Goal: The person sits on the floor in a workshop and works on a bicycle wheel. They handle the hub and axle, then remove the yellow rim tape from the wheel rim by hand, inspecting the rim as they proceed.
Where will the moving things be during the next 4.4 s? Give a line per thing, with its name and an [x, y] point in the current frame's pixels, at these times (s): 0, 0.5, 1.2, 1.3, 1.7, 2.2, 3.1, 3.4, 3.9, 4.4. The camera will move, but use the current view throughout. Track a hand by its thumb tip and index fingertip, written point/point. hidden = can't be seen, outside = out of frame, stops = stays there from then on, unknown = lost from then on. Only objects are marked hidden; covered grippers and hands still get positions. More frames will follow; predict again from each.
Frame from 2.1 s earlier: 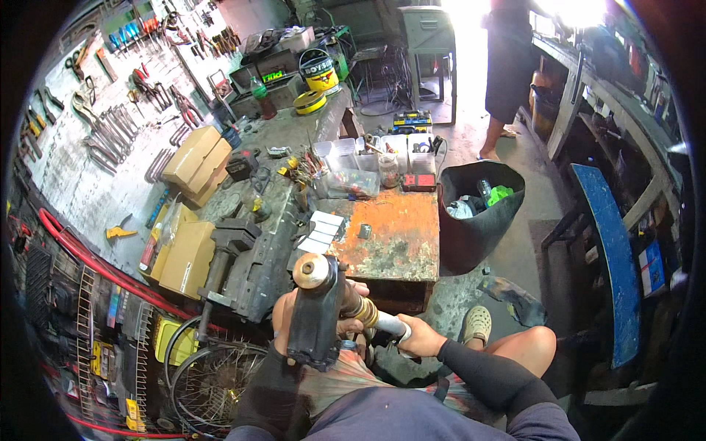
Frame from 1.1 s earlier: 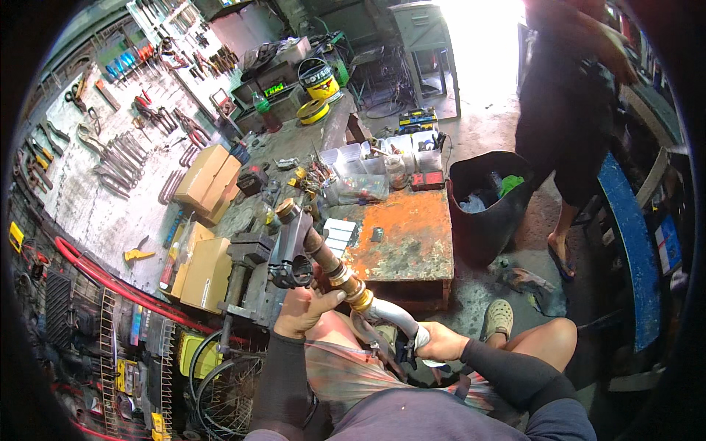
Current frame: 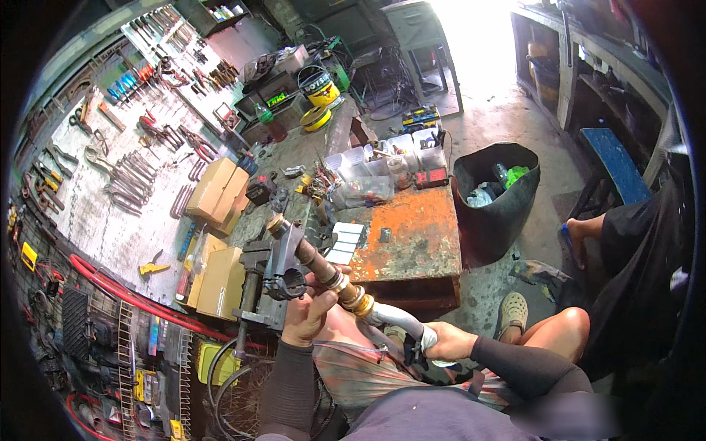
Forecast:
silver bicycle fork with stem and gold headset rings: [370, 309] [369, 311] [360, 312] [359, 312] [358, 313] [367, 297] [361, 306] [362, 302] [368, 294] [377, 286]
left hand: [334, 295]/[336, 268] [349, 306]/[353, 286] [352, 300]/[349, 287] [346, 302]/[348, 284] [299, 274]/[305, 254] [343, 282]/[353, 268] [339, 296]/[351, 276] [342, 286]/[349, 272] [326, 254]/[332, 245] [362, 282]/[365, 263]

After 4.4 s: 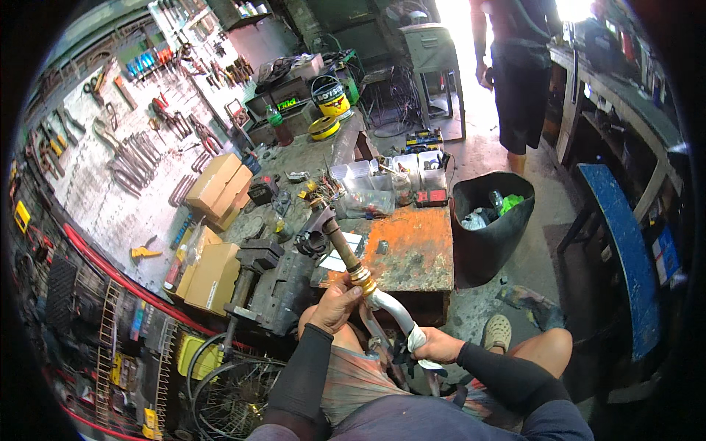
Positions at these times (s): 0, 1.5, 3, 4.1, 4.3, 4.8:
silver bicycle fork with stem and gold headset rings: [373, 294] [449, 342] [402, 247] [388, 260] [385, 259] [377, 263]
white rag: [416, 340] hidden [446, 303] [436, 313] [434, 313] [427, 318]
left hand: [360, 288]/[364, 271] [462, 334]/[459, 311] [400, 232]/[388, 217] [368, 220]/[380, 219] [361, 218]/[373, 216] [334, 205]/[347, 199]
right hand: [412, 358]/[400, 344] [441, 358]/[436, 345] [435, 316]/[432, 307] [424, 327]/[419, 318] [422, 328]/[416, 318] [415, 333]/[411, 321]

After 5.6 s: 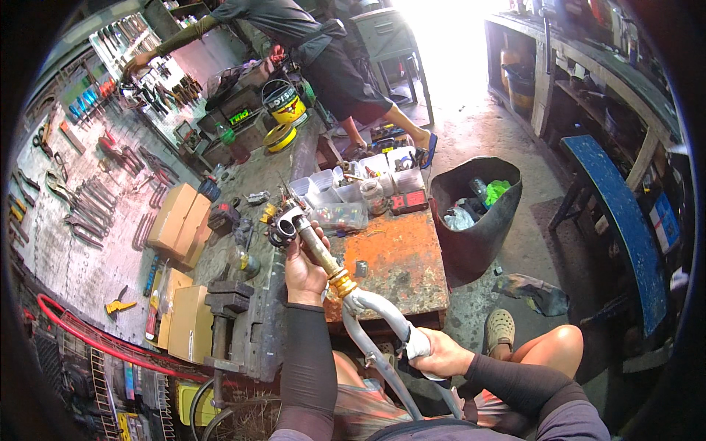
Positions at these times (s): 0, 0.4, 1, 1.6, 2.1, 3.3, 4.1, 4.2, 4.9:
silver bicycle fork with stem and gold headset rings: [351, 295] [351, 295] [352, 295] [351, 295] [352, 295] [347, 301] [342, 303] [342, 304] [332, 314]
white rag: [417, 344] [418, 344] [419, 343] [419, 343] [420, 345] [414, 348] [409, 348] [410, 348] [403, 358]
left hand: [290, 234]/[304, 222] [291, 236]/[304, 222] [292, 234]/[305, 222] [294, 235]/[305, 222] [294, 234]/[305, 222] [282, 235]/[296, 224] [261, 235]/[283, 221] [264, 233]/[284, 220] [246, 238]/[249, 224]
right hand: [409, 362]/[404, 347] [410, 362]/[403, 347] [408, 362]/[404, 346] [410, 362]/[406, 347] [410, 362]/[408, 346] [406, 366]/[401, 349] [403, 366]/[396, 351] [404, 366]/[398, 351] [398, 374]/[393, 357]

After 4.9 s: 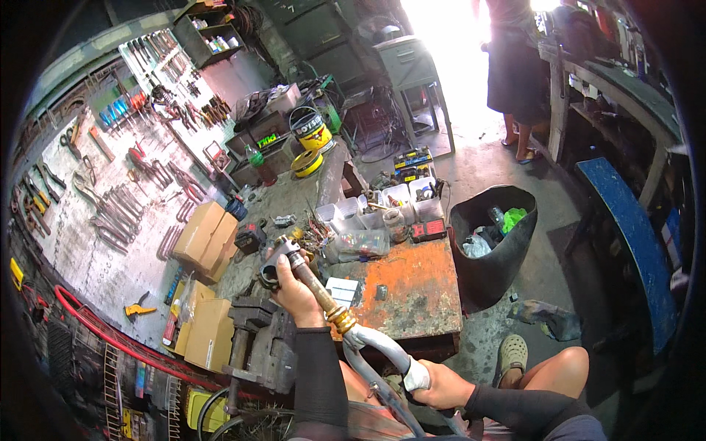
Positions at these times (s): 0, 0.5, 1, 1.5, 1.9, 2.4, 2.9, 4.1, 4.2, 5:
silver bicycle fork with stem and gold headset rings: [352, 332] [353, 331] [376, 318] [373, 318] [381, 311] [372, 321] [371, 322] [373, 324] [373, 324] [376, 318]
white rag: [416, 376] [417, 376] [429, 365] [430, 365] [431, 361] [429, 368] [428, 368] [433, 372] [432, 372] [438, 367]
left hand: [275, 258]/[278, 244] [279, 254]/[282, 244] [332, 262]/[337, 259] [347, 278]/[363, 277] [365, 292]/[372, 285] [333, 281]/[345, 268] [317, 263]/[332, 257] [322, 273]/[332, 258] [322, 271]/[331, 257] [319, 267]/[326, 250]
right hand: [411, 391]/[407, 376] [412, 391]/[409, 377] [422, 383]/[419, 369] [424, 383]/[424, 365] [424, 378]/[424, 362] [422, 385]/[418, 372] [422, 385]/[420, 369] [425, 390]/[425, 372] [425, 389]/[425, 371] [427, 384]/[429, 363]

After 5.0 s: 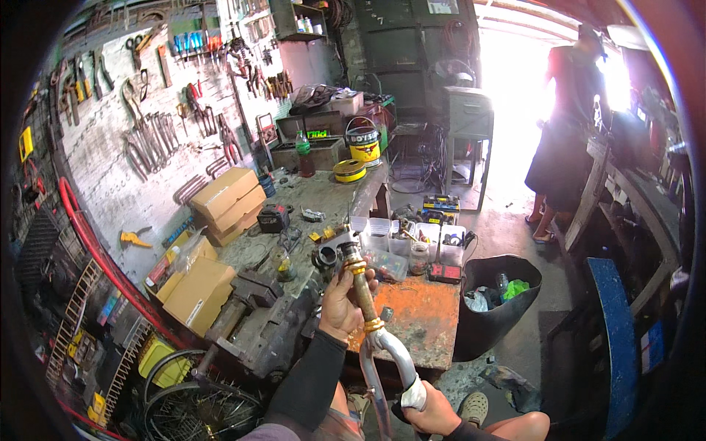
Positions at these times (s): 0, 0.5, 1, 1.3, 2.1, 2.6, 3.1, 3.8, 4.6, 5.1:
silver bicycle fork with stem and gold headset rings: [377, 334] [372, 352] [370, 375] [357, 364] [342, 370] [375, 386] [395, 408] [373, 390] [375, 389] [384, 400]
white rag: [414, 396] [394, 402] [377, 402] [355, 410] [349, 416] [373, 394] [404, 373] [397, 392] [402, 394] [409, 402]
left hand: [345, 270]/[355, 257] [330, 281]/[339, 233] [356, 341]/[354, 300] [308, 308]/[319, 274] [253, 299]/[291, 282] [311, 326]/[357, 318] [327, 328]/[368, 320] [315, 334]/[343, 322] [322, 346]/[338, 328] [393, 411]/[393, 387]
right hand: [400, 408]/[406, 390] [383, 416]/[392, 391] [372, 411]/[380, 396] [357, 420]/[369, 408] [349, 429]/[358, 407] [380, 407]/[390, 380] [399, 376]/[396, 372] [393, 407]/[394, 386] [396, 408]/[400, 386] [395, 412]/[401, 393]

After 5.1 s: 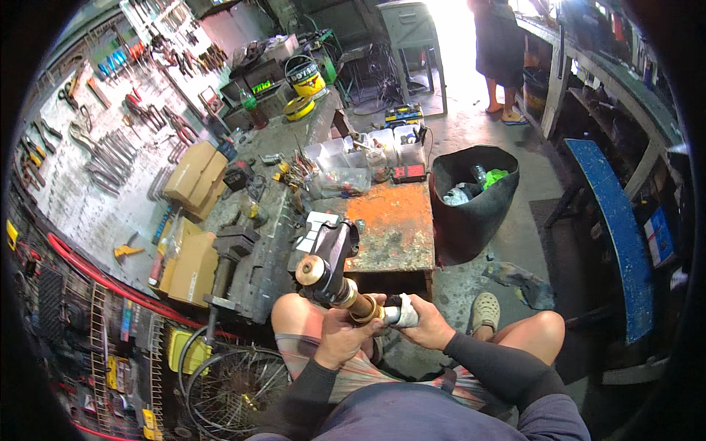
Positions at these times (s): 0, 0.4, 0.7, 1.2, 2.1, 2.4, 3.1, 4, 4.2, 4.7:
silver bicycle fork with stem and gold headset rings: [377, 314] [391, 323] [390, 332] [394, 333] [393, 328] [392, 328] [385, 324] [373, 323] stops
white rag: [406, 312] [408, 323] [407, 330] [409, 333] [408, 329] [407, 329] [403, 327] [391, 328] stops
left hand: [384, 322]/[379, 297] [400, 334]/[392, 306] [403, 339]/[392, 310] [406, 339]/[396, 312] [405, 330]/[397, 311] [407, 328]/[397, 309] [393, 323]/[384, 302] [347, 274]/[344, 259] [348, 283]/[350, 270] [361, 312]/[365, 292]
right hand: [396, 326]/[396, 304] [397, 338]/[395, 318] [394, 344]/[394, 325] [393, 343]/[392, 324] [395, 342]/[393, 323] [395, 342]/[394, 322] [393, 341]/[391, 323] [390, 341]/[385, 322] stops

